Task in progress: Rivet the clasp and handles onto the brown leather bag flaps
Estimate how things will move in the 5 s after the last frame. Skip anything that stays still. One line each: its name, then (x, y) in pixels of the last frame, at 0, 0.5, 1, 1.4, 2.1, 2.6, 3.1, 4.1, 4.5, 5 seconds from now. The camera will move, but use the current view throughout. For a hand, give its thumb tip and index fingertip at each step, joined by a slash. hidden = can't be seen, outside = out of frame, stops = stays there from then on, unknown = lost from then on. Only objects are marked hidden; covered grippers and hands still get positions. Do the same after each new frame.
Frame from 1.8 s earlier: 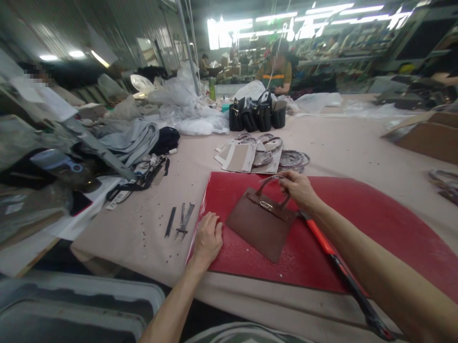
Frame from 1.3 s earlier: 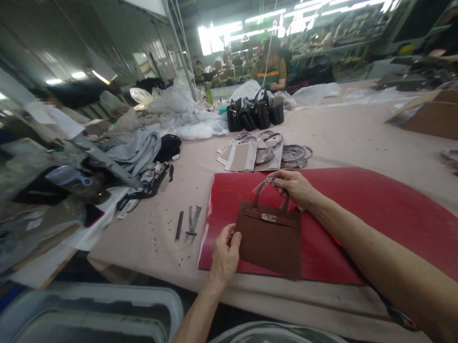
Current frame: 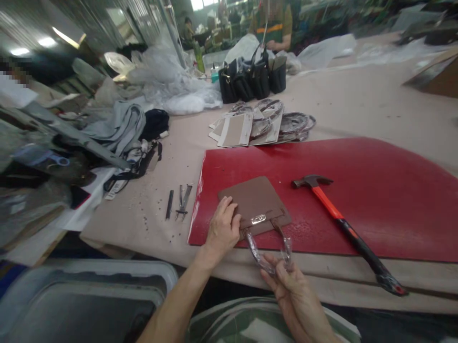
two-prong punch with white taped grip: (185, 201) (185, 201) (185, 201) (185, 194) (173, 207) (204, 206) (214, 211) (212, 204) (207, 206) (197, 217)
left hand: (235, 213)/(238, 203) (197, 198)/(201, 197) (172, 202)/(167, 204) (187, 205)/(179, 208) (177, 212)/(178, 211) (218, 211)/(218, 208) (227, 216)/(228, 213) (225, 210)/(227, 207) (221, 213)/(223, 208) (217, 219)/(218, 217)

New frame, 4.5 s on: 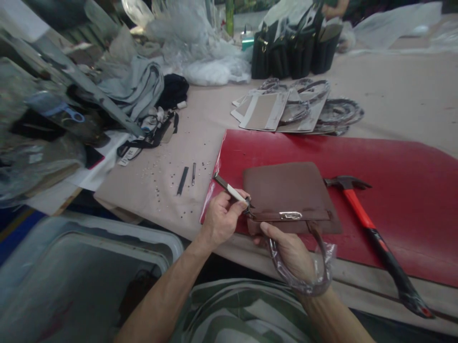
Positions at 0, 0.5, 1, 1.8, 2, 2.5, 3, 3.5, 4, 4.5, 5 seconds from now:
brown leather bag panel with handle: (288, 201) (286, 205) (284, 207) (282, 220) (281, 221) (283, 218) (282, 217) (278, 213) (279, 213) (280, 214) (284, 193)
two-prong punch with white taped grip: (233, 191) (230, 209) (242, 214) (242, 214) (246, 216) (254, 220) (251, 221) (240, 227) (243, 229) (245, 228) (248, 186)
left hand: (245, 201)/(247, 196) (245, 208)/(244, 205) (247, 215)/(248, 210) (245, 212)/(243, 210) (248, 217)/(247, 212) (248, 218)/(249, 214) (244, 214)/(243, 213) (244, 226)/(244, 222) (244, 227)/(244, 221) (244, 225)/(246, 221) (250, 195)/(253, 192)
right hand: (259, 222)/(255, 217) (263, 236)/(258, 222) (266, 239)/(260, 219) (265, 246)/(254, 239) (265, 237)/(255, 229) (262, 238)/(258, 226) (265, 242)/(261, 224) (258, 239)/(254, 223) (258, 238)/(256, 221) (259, 239)/(256, 223) (260, 217)/(256, 202)

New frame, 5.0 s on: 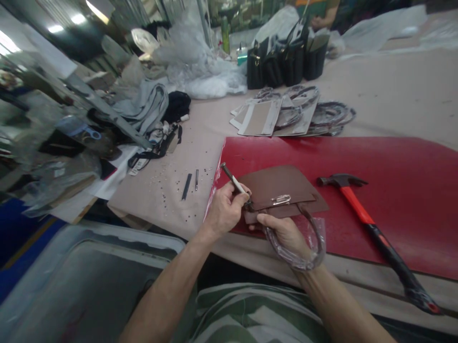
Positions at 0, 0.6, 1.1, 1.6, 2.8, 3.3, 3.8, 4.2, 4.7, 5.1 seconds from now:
brown leather bag panel with handle: (280, 192) (274, 194) (275, 194) (276, 195) (276, 195) (276, 195) (276, 195) (277, 194) (274, 196) (270, 189)
red and black claw hammer: (366, 220) (366, 220) (366, 220) (366, 220) (439, 189) (322, 214) (374, 221) (369, 228) stops
two-prong punch with white taped grip: (236, 183) (245, 190) (241, 195) (248, 197) (256, 195) (255, 201) (253, 198) (252, 200) (229, 184) (272, 190)
left hand: (246, 195)/(250, 193) (250, 199)/(253, 196) (249, 203)/(252, 200) (253, 205)/(256, 202) (255, 205)/(259, 204) (255, 207)/(259, 205) (254, 206)/(258, 203) (254, 205)/(259, 202) (245, 191)/(246, 191) (282, 199)/(284, 195)
right hand: (256, 215)/(253, 202) (271, 233)/(259, 228) (296, 257)/(287, 264) (355, 250)/(353, 240) (387, 208)/(389, 226) (339, 221)/(349, 231) (366, 217)/(369, 229) (302, 209)/(300, 203) (301, 211)/(302, 202) (294, 214)/(297, 208)

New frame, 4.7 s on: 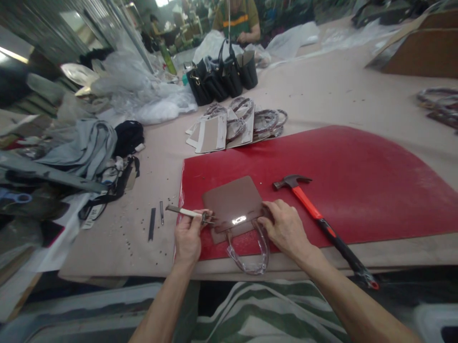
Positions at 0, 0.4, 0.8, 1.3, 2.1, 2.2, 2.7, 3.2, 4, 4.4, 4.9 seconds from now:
brown leather bag panel with handle: (235, 210) (229, 204) (229, 206) (229, 205) (225, 205) (224, 205) (221, 210) (223, 209) (227, 209) stops
two-prong punch with white taped grip: (188, 212) (229, 207) (227, 209) (228, 208) (219, 219) (218, 220) (222, 226) (220, 220) (218, 209) (218, 214) (229, 204)
left hand: (204, 215)/(208, 212) (239, 213)/(241, 208) (237, 213)/(240, 210) (238, 213)/(241, 209) (232, 219)/(233, 213) (232, 221)/(232, 214) (233, 228)/(234, 223) (233, 222)/(235, 219) (231, 213)/(234, 210) (233, 219)/(235, 214) (238, 212)/(241, 207)
right hand: (263, 215)/(262, 207) (257, 222)/(258, 214) (261, 224)/(258, 221) (262, 223)/(256, 219) (247, 216)/(249, 214) (245, 219)/(247, 215) (245, 232)/(243, 224) (247, 231)/(243, 222) (248, 233)/(243, 226) (247, 232)/(243, 225) (249, 228)/(244, 207)

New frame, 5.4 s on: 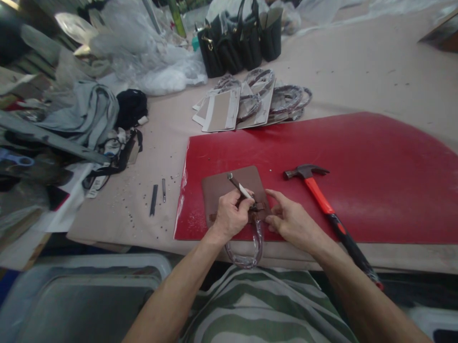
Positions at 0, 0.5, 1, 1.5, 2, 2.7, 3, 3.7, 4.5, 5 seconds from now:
red and black claw hammer: (328, 211) (329, 212) (325, 211) (322, 220) (364, 215) (375, 231) (366, 226) (359, 219) hidden (348, 237)
two-prong punch with white taped grip: (243, 190) (254, 195) (257, 199) (257, 200) (255, 201) (259, 201) (261, 202) (256, 200) (260, 200) (261, 205)
left hand: (250, 200)/(254, 196) (256, 203)/(259, 201) (258, 205)/(261, 203) (258, 205)/(261, 204) stops
right hand: (268, 217)/(262, 193) (330, 215)/(331, 205) (327, 222)/(328, 219) (318, 218)/(312, 215) (344, 211)/(351, 234) (352, 234)/(374, 256) (355, 226)/(375, 245) (343, 218)/(369, 239) (451, 212)/(455, 249) (385, 229)/(389, 246)

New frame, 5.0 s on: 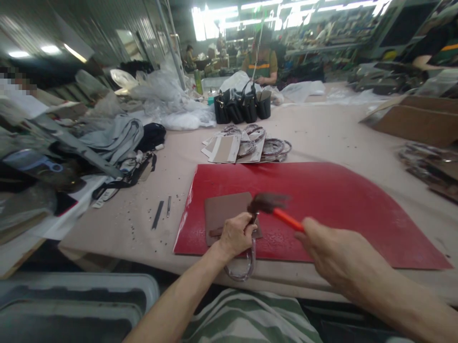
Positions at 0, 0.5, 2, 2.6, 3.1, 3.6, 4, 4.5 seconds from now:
red and black claw hammer: (301, 227) (309, 220) (307, 227) stops
two-prong punch with white taped grip: (253, 218) (253, 215) (166, 218) stops
flat dark metal strip tool: (157, 214) (157, 214) (157, 214) (157, 214) (157, 214) (157, 214) (159, 207) (160, 204)
left hand: (252, 225)/(255, 225) (252, 224)/(254, 224) (214, 230)/(215, 229) (209, 238)/(216, 240) (204, 235)/(213, 228) (171, 220)/(167, 221) (161, 216)/(156, 220) (166, 209)/(160, 210)
right hand: (317, 222)/(327, 238) (305, 220)/(304, 218) (252, 225)/(246, 225) (256, 230)/(250, 236) (251, 231)/(245, 229) (241, 234)/(247, 225) stops

